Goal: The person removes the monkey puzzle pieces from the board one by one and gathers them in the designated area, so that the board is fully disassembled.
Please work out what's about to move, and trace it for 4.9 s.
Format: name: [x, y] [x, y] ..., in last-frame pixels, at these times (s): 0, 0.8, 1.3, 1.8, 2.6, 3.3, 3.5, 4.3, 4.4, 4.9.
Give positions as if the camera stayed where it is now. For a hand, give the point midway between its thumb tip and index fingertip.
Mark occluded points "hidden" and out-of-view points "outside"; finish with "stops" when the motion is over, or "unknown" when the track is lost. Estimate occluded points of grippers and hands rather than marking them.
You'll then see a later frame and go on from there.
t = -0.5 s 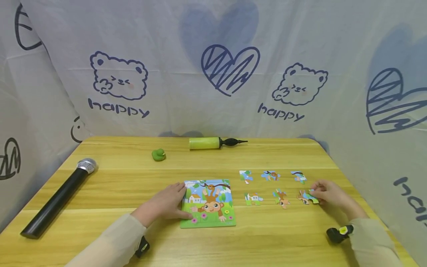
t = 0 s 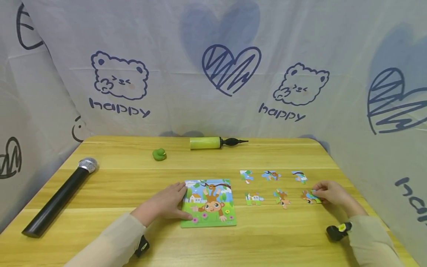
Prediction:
corner puzzle piece with two flowers: [192, 218] [192, 218] [192, 218] [192, 218] [192, 216] [192, 216] [193, 213] [233, 213] [242, 215] [260, 226]
right hand: [306, 190] [280, 177] [235, 189] [205, 202] [196, 206] [194, 201] [195, 200] [236, 200] [242, 202] [256, 212]

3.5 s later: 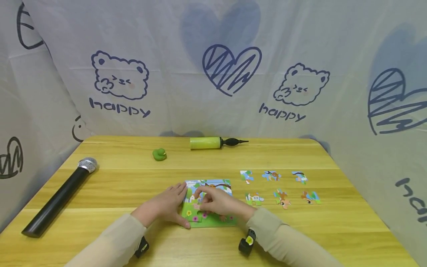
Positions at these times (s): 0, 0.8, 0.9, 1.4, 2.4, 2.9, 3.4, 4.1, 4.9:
corner puzzle piece with two flowers: [193, 214] [234, 213] [242, 215] [260, 227] stops
right hand: [196, 200] [236, 200] [242, 202] [256, 212] [252, 210] [223, 206] [213, 206] [213, 205] [214, 203]

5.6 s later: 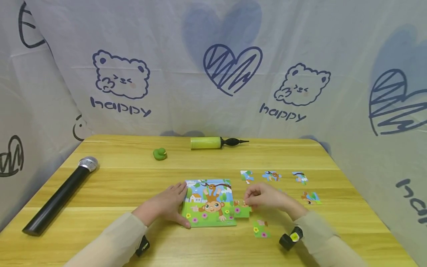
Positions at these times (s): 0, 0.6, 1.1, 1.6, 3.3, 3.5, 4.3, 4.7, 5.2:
puzzle piece with monkey chin and grass: [242, 211] [284, 220] [292, 227] [293, 227] hidden hidden hidden hidden [293, 228]
corner puzzle piece with monkey paw and yellow flower: [226, 216] [226, 216] [226, 216] [226, 216] [227, 215] [227, 215] [227, 211] [248, 205] [287, 206]
right hand: [242, 199] [282, 207] [289, 213] [288, 211] [222, 202] [222, 200] [225, 196] [244, 191] [281, 192]

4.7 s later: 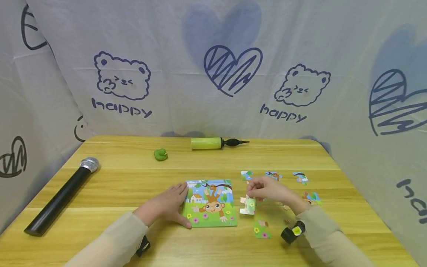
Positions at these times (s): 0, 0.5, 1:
corner puzzle piece with monkey paw and yellow flower: [248, 205] [287, 207] [321, 218]
right hand: [244, 191] [281, 192] [311, 202]

